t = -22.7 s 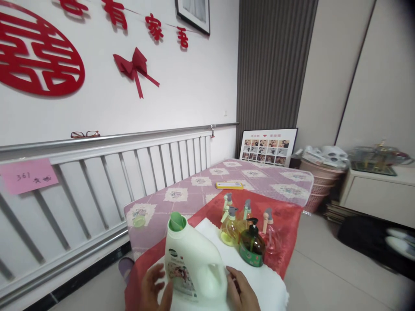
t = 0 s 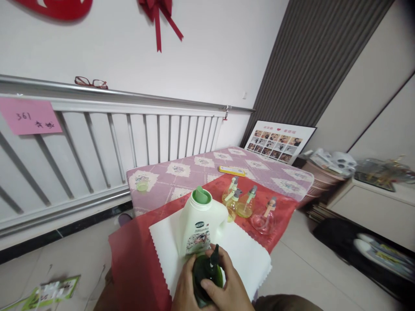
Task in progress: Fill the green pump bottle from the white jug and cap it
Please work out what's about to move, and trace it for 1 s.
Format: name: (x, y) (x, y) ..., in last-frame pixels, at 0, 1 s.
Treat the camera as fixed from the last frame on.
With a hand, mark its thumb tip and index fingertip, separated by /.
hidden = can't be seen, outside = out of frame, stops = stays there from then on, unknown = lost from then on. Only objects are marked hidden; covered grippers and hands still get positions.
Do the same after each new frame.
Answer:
right hand: (207, 276)/(209, 249) (206, 272)/(206, 257)

